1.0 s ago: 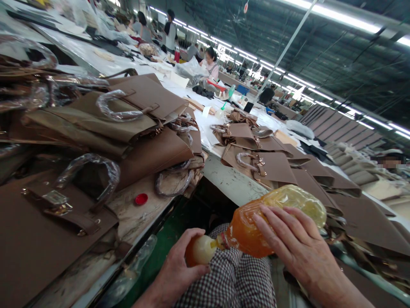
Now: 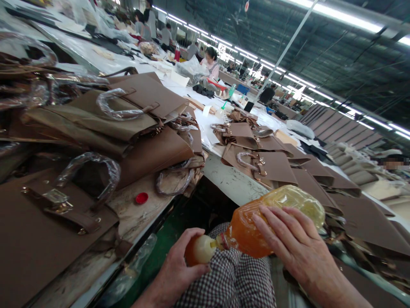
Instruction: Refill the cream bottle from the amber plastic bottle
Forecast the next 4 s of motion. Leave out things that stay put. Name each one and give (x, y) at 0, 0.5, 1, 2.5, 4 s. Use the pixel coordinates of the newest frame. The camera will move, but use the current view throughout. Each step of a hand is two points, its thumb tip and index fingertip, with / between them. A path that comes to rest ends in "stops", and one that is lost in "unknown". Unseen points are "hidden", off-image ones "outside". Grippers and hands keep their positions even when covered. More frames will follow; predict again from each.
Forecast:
large clear plastic bottle of amber liquid: (271, 221) (271, 221) (271, 221) (271, 223) (260, 242)
small cream translucent bottle: (200, 251) (200, 250) (200, 251) (200, 251) (210, 248)
left hand: (205, 268)/(206, 236) (204, 268)/(206, 235) (204, 268)/(206, 235) (207, 268)/(206, 235) (215, 266)/(215, 231)
right hand: (270, 243)/(255, 218) (271, 242)/(255, 219) (272, 243)/(255, 220) (274, 239)/(257, 220) (273, 251)/(270, 228)

